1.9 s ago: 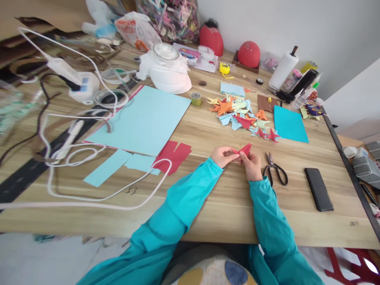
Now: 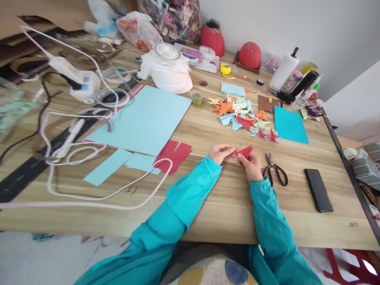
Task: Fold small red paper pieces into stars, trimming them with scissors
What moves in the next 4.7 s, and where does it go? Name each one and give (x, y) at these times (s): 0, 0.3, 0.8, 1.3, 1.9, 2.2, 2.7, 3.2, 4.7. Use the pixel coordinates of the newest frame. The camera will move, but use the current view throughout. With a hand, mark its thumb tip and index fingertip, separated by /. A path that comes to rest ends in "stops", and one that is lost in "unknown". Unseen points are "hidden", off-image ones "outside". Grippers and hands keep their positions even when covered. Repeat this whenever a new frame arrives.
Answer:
left hand: (236, 149)/(234, 149) (235, 147)/(236, 149) (235, 146)/(235, 152) (241, 154)/(238, 155) (242, 158)/(238, 156) (243, 159)/(240, 157) (239, 155)/(237, 155) (239, 155)/(236, 156) (238, 154)/(235, 150)

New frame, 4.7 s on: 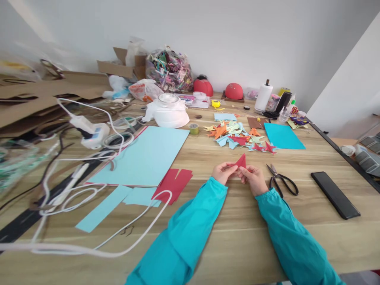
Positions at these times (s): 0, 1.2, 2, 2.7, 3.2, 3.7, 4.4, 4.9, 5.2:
right hand: (240, 167)/(240, 172) (244, 164)/(242, 168) (242, 167)/(241, 163) (242, 167)/(242, 158) (243, 165)/(242, 166) (240, 167)/(240, 170) (239, 168)/(241, 175) stops

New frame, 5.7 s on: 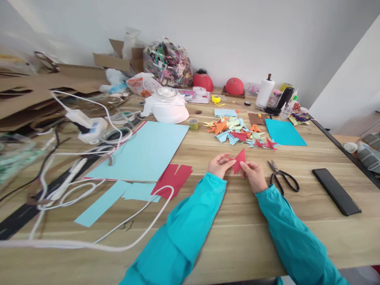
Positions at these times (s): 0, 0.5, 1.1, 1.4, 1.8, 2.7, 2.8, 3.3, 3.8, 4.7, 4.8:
red folded paper star: (239, 161) (238, 161) (237, 160) (234, 159) (232, 159) (230, 158) stops
left hand: (236, 160)/(230, 155) (231, 155)/(230, 158) (236, 160)/(232, 160) (238, 163)/(234, 160) (239, 164)/(236, 160) (237, 163)/(234, 160) (237, 162)/(233, 159) (236, 161)/(232, 160) (236, 161)/(233, 160) (239, 163)/(235, 162) (239, 163)/(236, 164)

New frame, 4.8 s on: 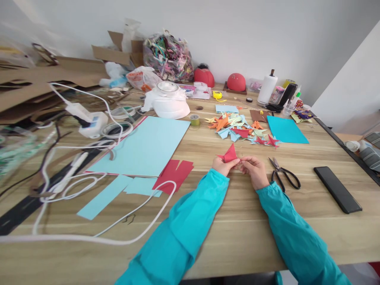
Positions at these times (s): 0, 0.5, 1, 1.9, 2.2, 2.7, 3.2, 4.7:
red folded paper star: (230, 154) (229, 155) (229, 154) (229, 155) (230, 155) (230, 155) (236, 157) (239, 160)
left hand: (241, 160)/(238, 160) (240, 158)/(238, 159) (241, 159)/(239, 160) (240, 159)/(237, 160) (241, 160)/(238, 160) (241, 160)/(238, 160) (237, 152)/(238, 157) (240, 159)/(237, 158)

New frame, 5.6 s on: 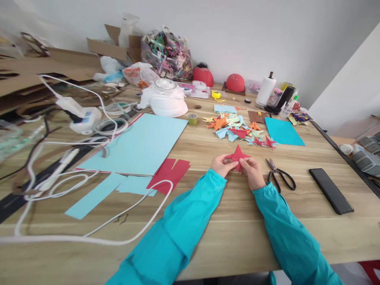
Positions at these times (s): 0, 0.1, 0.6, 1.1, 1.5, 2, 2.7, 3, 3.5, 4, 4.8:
red folded paper star: (238, 157) (238, 157) (237, 158) (238, 157) (237, 157) (235, 153) (227, 149) (226, 150) (226, 148) (227, 149) (230, 149)
black-handled scissors: (278, 174) (278, 174) (278, 174) (278, 174) (278, 174) (278, 174) (278, 174) (278, 174) (273, 174) (247, 166) (243, 180)
left hand: (241, 162)/(236, 156) (241, 163)/(235, 155) (239, 159)/(235, 156) (240, 160)/(233, 152) (237, 159)/(231, 153) (237, 159)/(230, 151) (231, 152)/(228, 150) (229, 151)/(227, 150) (228, 149)/(228, 150) (230, 150)/(229, 151) (232, 152)/(231, 151)
right hand: (240, 159)/(240, 163) (241, 160)/(240, 164) (240, 160)/(240, 165) (241, 158)/(240, 164) (236, 162)/(237, 162) (233, 167)/(235, 164) (231, 168)/(233, 169) (253, 167)/(254, 166) (272, 177)/(276, 171) (246, 164)/(243, 158) (238, 177)/(237, 174)

